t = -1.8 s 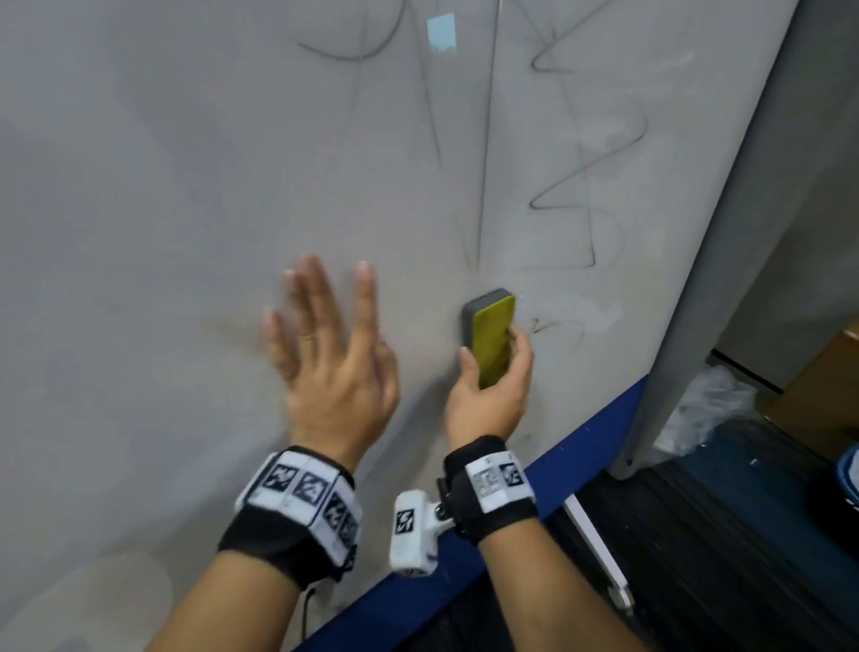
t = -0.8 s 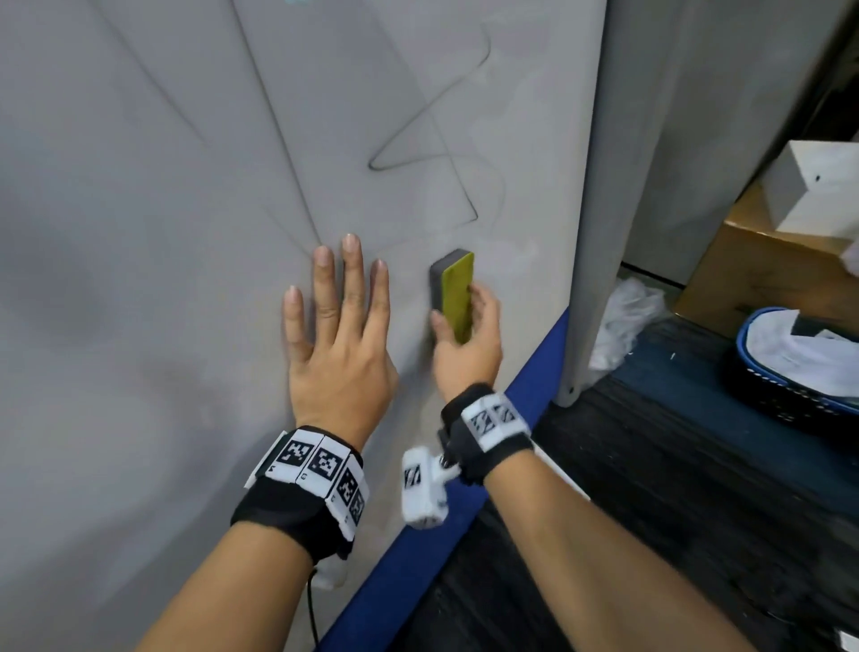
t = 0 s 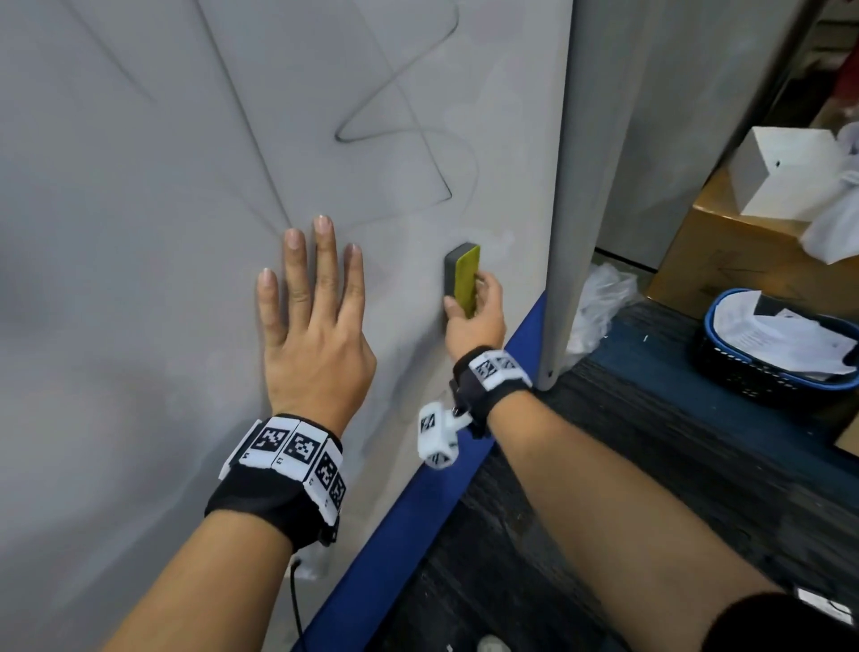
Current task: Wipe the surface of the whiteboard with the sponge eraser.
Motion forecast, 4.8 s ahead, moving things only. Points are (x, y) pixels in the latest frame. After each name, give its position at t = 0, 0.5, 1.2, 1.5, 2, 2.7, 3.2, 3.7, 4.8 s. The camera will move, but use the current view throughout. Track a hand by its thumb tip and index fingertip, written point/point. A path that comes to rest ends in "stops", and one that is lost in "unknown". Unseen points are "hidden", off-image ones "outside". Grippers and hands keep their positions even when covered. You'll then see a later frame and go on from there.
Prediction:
yellow and grey sponge eraser: (462, 280) (425, 318) (405, 365) (399, 394) (407, 399) (411, 420) (430, 424) (453, 396) (194, 179)
left hand: (329, 310)/(344, 233) (338, 311)/(348, 238) (325, 382)/(309, 318) (343, 400)/(343, 337) (351, 411)/(370, 340) (386, 422)/(393, 359) stops
right hand: (449, 303)/(472, 276) (413, 344)/(437, 310) (386, 381)/(420, 350) (380, 411)/(410, 385) (388, 407)/(419, 391) (401, 421)/(419, 421) (420, 429)/(433, 431) (443, 400)/(457, 401) (202, 240)/(230, 159)

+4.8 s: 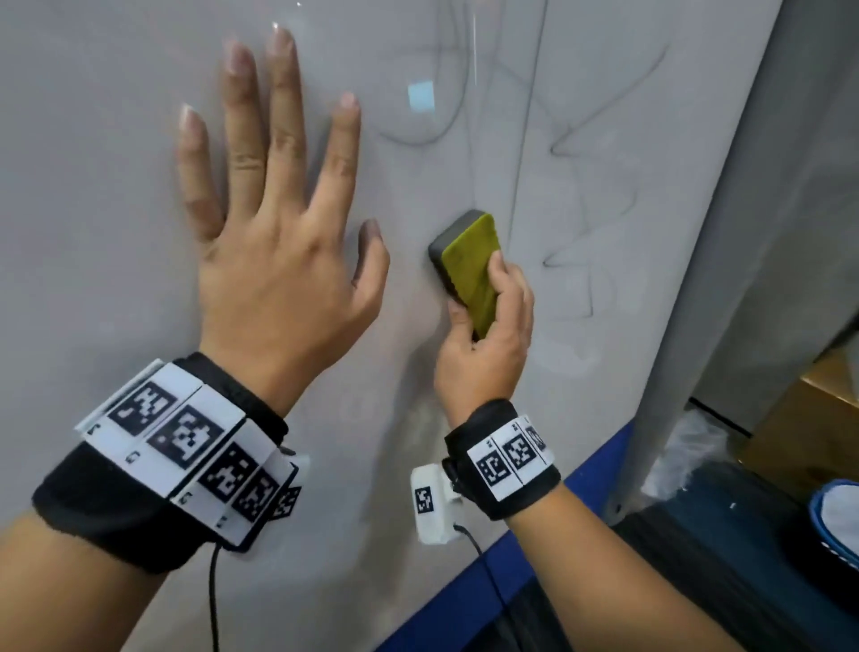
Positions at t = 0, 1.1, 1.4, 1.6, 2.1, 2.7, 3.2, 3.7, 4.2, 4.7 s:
yellow and grey sponge eraser: (468, 270) (350, 5) (306, 112) outside (89, 14) (154, 53) (429, 171) (525, 285) (572, 331) (595, 323)
left hand: (364, 222)/(339, 99) outside outside outside unknown
right hand: (456, 305)/(494, 264) (351, 85)/outside (333, 183)/(310, 69) (309, 45)/outside (192, 128)/outside (228, 158)/outside (453, 230)/(446, 150) (526, 316)/(541, 272) (559, 351)/(583, 329) (576, 330)/(603, 319)

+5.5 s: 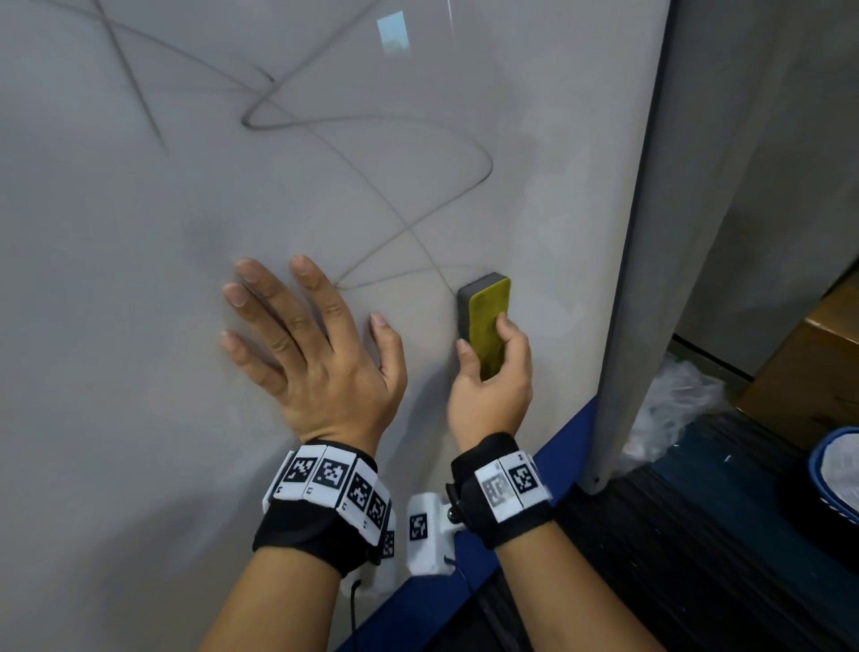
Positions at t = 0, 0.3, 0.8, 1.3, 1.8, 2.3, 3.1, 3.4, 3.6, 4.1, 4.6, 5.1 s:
yellow and grey sponge eraser: (483, 324) (524, 296) (512, 286) (452, 308) (446, 292) (410, 321) (388, 305) (436, 300) (399, 318) (407, 284) (397, 298) (400, 302)
left hand: (365, 313)/(286, 270) (368, 313)/(288, 265) (247, 254)/(145, 146) (276, 265)/(198, 151) (278, 261)/(195, 154) (276, 261)/(196, 151) (277, 266)/(200, 153) (277, 268)/(202, 153) (277, 265)/(203, 151) (247, 264)/(199, 148) (232, 272)/(201, 151) (252, 259)/(197, 145)
right hand: (465, 343)/(496, 317) (502, 310)/(532, 293) (489, 296)/(520, 281) (420, 320)/(460, 300) (418, 308)/(456, 285) (385, 343)/(423, 312) (367, 334)/(400, 295) (401, 323)/(439, 294) (383, 348)/(411, 309) (382, 317)/(417, 278) (364, 327)/(397, 290) (364, 322)/(403, 291)

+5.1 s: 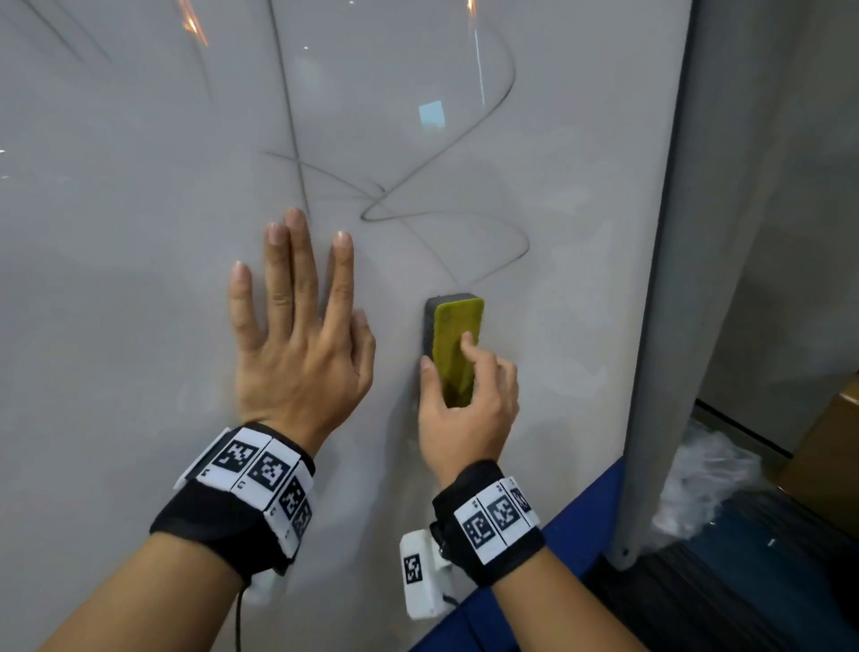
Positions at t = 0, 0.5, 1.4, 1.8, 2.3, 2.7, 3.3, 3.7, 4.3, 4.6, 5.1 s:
yellow and grey sponge eraser: (452, 348) (479, 330) (527, 275) (529, 263) (531, 255) (493, 265) (352, 239) (405, 218) (330, 251) (351, 245) (338, 297)
left hand: (350, 308)/(332, 231) (419, 286)/(437, 192) (433, 300)/(449, 228) (434, 303)/(450, 232) (434, 304)/(448, 232) (423, 297)/(430, 212) (133, 171)/outside (202, 190)/(58, 42) (202, 197)/(52, 58) (208, 204)/(59, 64) (210, 213)/(61, 72)
right hand: (423, 362)/(455, 339) (454, 339)/(485, 323) (504, 284)/(534, 267) (504, 272)/(534, 256) (506, 261)/(535, 250) (463, 275)/(499, 258) (318, 259)/(362, 219) (390, 255)/(415, 204) (338, 301)/(342, 242) (346, 282)/(363, 231) (335, 340)/(340, 286)

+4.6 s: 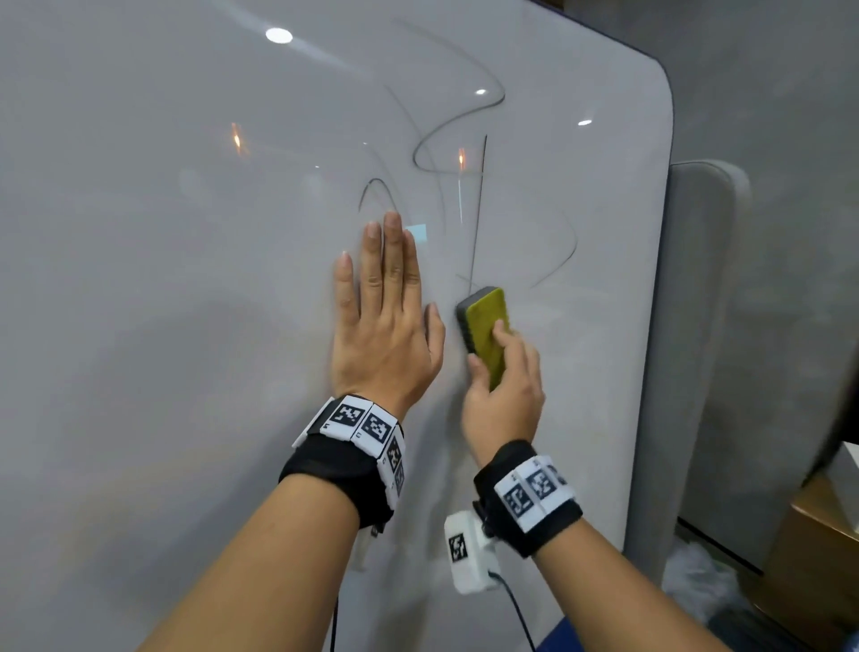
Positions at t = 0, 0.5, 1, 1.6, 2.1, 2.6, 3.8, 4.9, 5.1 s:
yellow and grey sponge eraser: (485, 335) (472, 369) (490, 356) (558, 310) (539, 307) (605, 210) (566, 247) (557, 271) (582, 261)
left hand: (433, 302)/(400, 228) (432, 307)/(399, 232) (432, 310)/(411, 230) (508, 306)/(509, 243) (509, 305)/(508, 245) (523, 254)/(534, 203) (536, 261)/(540, 200) (526, 272)/(536, 210) (528, 273)/(538, 209)
right hand: (476, 359)/(495, 327) (463, 399)/(476, 361) (481, 378)/(499, 346) (545, 325)/(565, 302) (528, 326)/(548, 297) (595, 231)/(622, 203) (567, 285)/(588, 231) (546, 291)/(569, 257) (567, 273)/(593, 247)

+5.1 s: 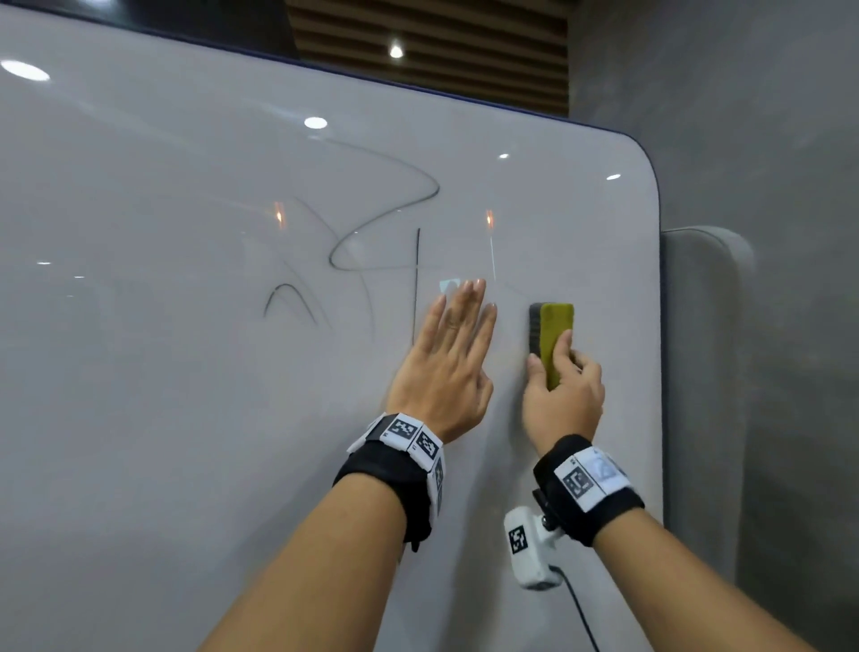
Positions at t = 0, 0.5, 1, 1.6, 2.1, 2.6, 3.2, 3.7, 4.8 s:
yellow and grey sponge eraser: (552, 344) (516, 386) (355, 398) (291, 333) (272, 323) (263, 268) (247, 73) (310, 125) (327, 107)
left hand: (480, 363)/(486, 297) (385, 323)/(381, 236) (242, 272)/(198, 174) (174, 306)/(156, 214) (172, 317)/(142, 223) (169, 320)/(140, 227) (149, 86)/outside (194, 94)/(165, 62) (210, 87)/(171, 71)
right hand: (535, 358)/(564, 328) (493, 398)/(530, 375) (323, 417)/(373, 375) (313, 390)/(302, 312) (314, 376)/(284, 308) (251, 303)/(270, 239) (224, 116)/(257, 52) (275, 149)/(317, 105) (343, 159)/(336, 86)

